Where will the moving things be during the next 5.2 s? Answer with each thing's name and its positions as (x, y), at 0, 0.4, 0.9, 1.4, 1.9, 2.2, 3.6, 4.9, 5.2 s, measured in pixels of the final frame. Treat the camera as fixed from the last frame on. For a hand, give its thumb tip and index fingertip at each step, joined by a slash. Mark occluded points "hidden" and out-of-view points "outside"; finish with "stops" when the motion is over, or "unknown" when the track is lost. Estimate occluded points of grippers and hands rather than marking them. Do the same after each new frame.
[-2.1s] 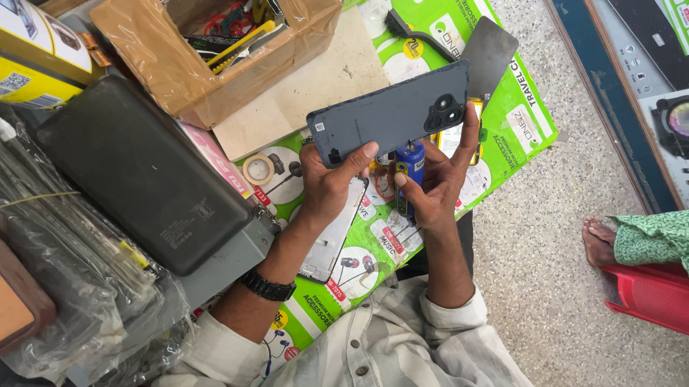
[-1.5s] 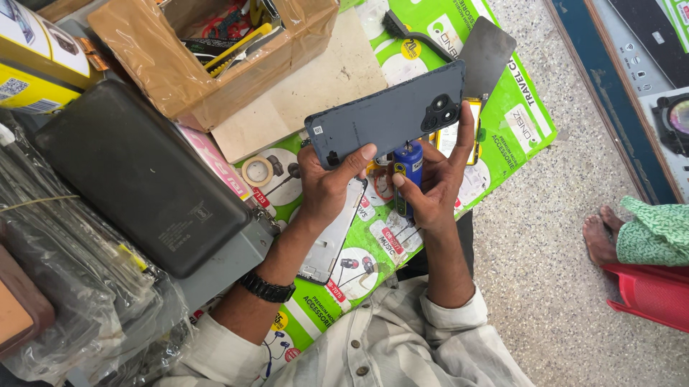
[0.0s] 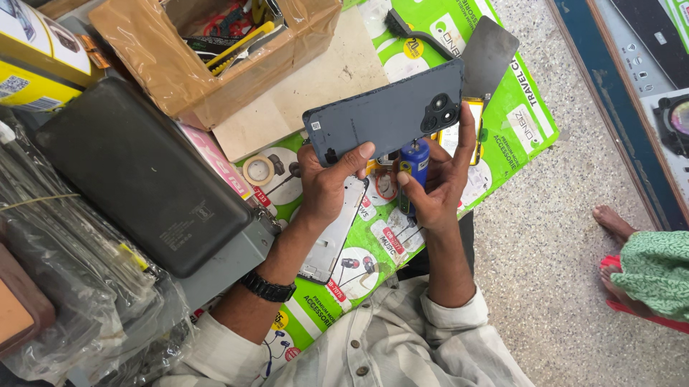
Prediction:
left hand: (367, 148)/(368, 155) (367, 147)/(368, 156) (368, 147)/(368, 158) (368, 148)/(368, 159) (366, 147)/(366, 158) (367, 146)/(366, 160) (364, 147)/(363, 159) (370, 170)/(374, 142) (374, 152)/(374, 139)

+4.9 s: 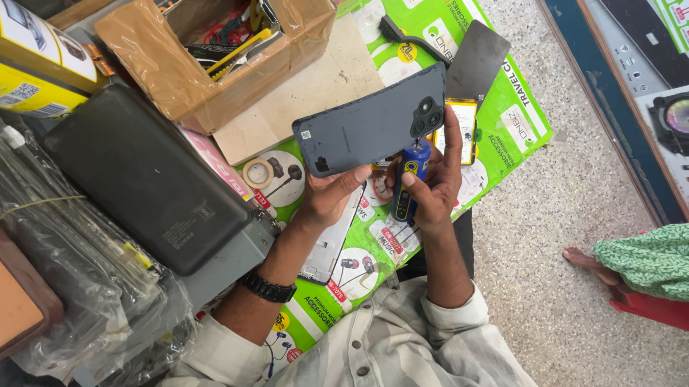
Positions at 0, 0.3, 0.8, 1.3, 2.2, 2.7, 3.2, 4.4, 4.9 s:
left hand: (363, 171)/(367, 143) (367, 153)/(366, 140) (369, 149)/(373, 137) (372, 148)/(378, 143) (375, 153)/(378, 143) stops
right hand: (403, 175)/(451, 107) (400, 172)/(452, 105) (393, 175)/(443, 109) (389, 183)/(444, 114) (391, 181)/(447, 115) stops

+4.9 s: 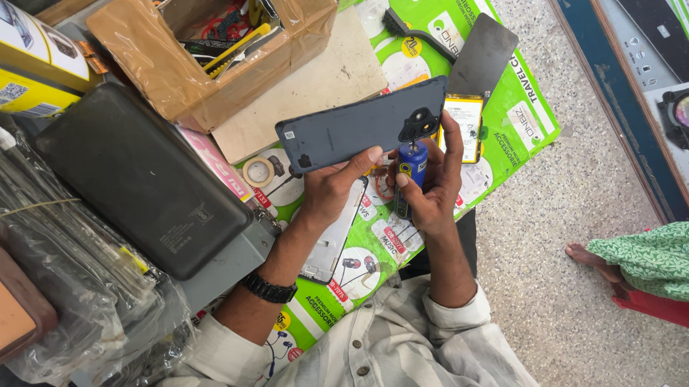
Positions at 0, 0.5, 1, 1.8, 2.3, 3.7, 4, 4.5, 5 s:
gray-blue phone back cover: (363, 125) (360, 123) (357, 122) (353, 119) (358, 122) (354, 120) stops
left hand: (374, 153)/(378, 150) (373, 152)/(374, 153) (369, 152)/(371, 151) (365, 148)/(369, 148) (371, 149)/(373, 149) (366, 149)/(368, 149) (365, 150)/(363, 147) stops
right hand: (398, 177)/(447, 114) (400, 176)/(445, 114) (400, 175)/(439, 114) (402, 175)/(442, 112) (394, 178)/(444, 111) (403, 175)/(440, 115) (404, 177)/(438, 118) (404, 176)/(434, 117) (402, 173)/(434, 113)

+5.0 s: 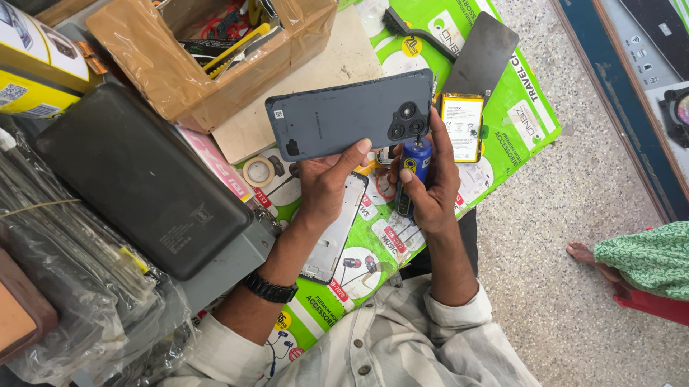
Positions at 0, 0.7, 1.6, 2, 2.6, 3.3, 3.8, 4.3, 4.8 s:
gray-blue phone back cover: (351, 115) (334, 102) (389, 100) (403, 97) stops
blue rotary glue remover tool: (412, 177) (414, 177) (423, 169) (388, 154) (333, 132) (378, 169) (389, 180) (376, 185) (378, 184)
green-handled craft knife: hidden hidden hidden (418, 171) (415, 172) (469, 168) (462, 190) (437, 191) (432, 185)
left hand: (364, 146)/(362, 141) (344, 123)/(352, 124) (409, 188)/(421, 144) (385, 164)/(389, 133) (356, 144)/(321, 104) (398, 174)/(391, 134) (410, 185)/(409, 147) (402, 164)/(393, 149) (403, 159)/(394, 144)
right hand: (402, 172)/(434, 111) (403, 173)/(425, 130) (465, 185)/(466, 156) (442, 168)/(452, 150) (412, 181)/(414, 166) (475, 168)/(488, 160) (454, 186)/(471, 192) (426, 185)/(442, 189) (421, 179)/(439, 186)

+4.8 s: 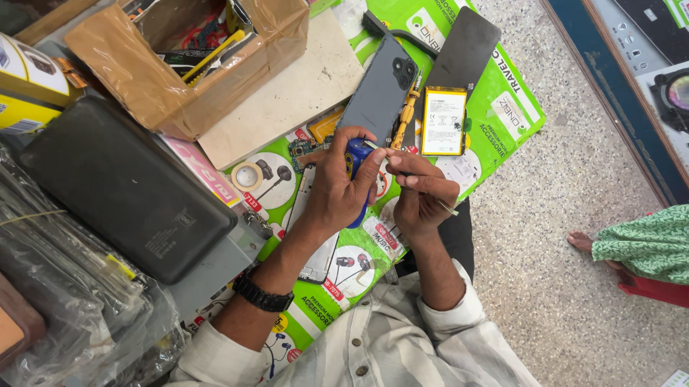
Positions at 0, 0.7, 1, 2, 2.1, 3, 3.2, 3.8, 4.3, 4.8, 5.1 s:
blue rotary glue remover tool: (360, 181) (362, 185) (363, 186) (369, 178) (370, 176) (343, 154) (329, 156) (356, 163) (372, 171) (374, 171) (367, 169)
green-handled craft knife: (412, 178) (411, 180) (410, 182) (423, 189) (425, 185) (395, 165) (395, 165) (398, 166) hidden hidden hidden
left hand: (382, 154)/(373, 141) (382, 154)/(376, 144) (383, 156)/(376, 144) (390, 168)/(381, 137) (391, 171)/(379, 136) (358, 150)/(360, 109) (351, 153)/(363, 117) (373, 158)/(364, 119) (386, 166)/(374, 127) (390, 170)/(369, 127) (385, 168)/(364, 124)
right hand: (402, 173)/(420, 179) (402, 178)/(420, 182) (401, 178)/(421, 183) (411, 185)/(432, 190) (419, 191)/(438, 192) (380, 162)/(383, 140) (382, 161)/(384, 141) (384, 164)/(389, 144) (393, 165)/(399, 147) (391, 164)/(396, 145) (389, 161)/(393, 141)

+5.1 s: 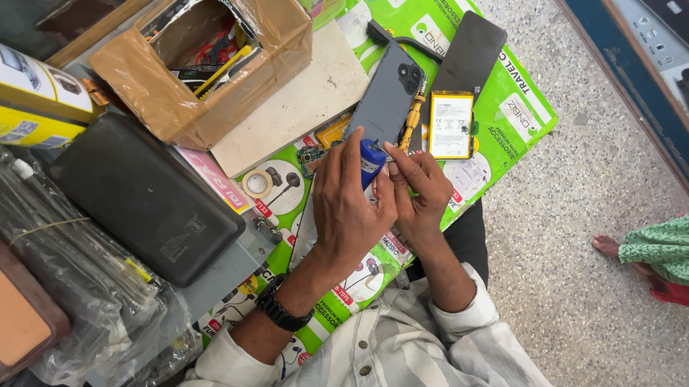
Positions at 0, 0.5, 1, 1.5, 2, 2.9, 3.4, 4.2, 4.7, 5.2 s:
blue rotary glue remover tool: (364, 172) (369, 170) (384, 179) (390, 177) (385, 176) (383, 199) (385, 171) (380, 170) (386, 176) (397, 182)
green-handled craft knife: hidden hidden hidden hidden (449, 152) (450, 159) (435, 157) (413, 163) hidden hidden
left hand: (382, 171)/(358, 129) (387, 166)/(374, 120) (403, 175)/(381, 130) (407, 174)/(383, 128) (404, 169)/(386, 125) (382, 161)/(410, 151) (404, 173)/(396, 125) (391, 170)/(387, 124) (400, 173)/(387, 129) (411, 184)/(400, 138)
right hand: (388, 164)/(390, 144) (397, 163)/(398, 144) (407, 164)/(406, 144) (411, 169)/(404, 142) (435, 154)/(432, 143) (430, 149)/(421, 143) (446, 158)/(417, 136) (406, 156)/(401, 147) (410, 159)/(407, 151) (414, 155)/(406, 150)

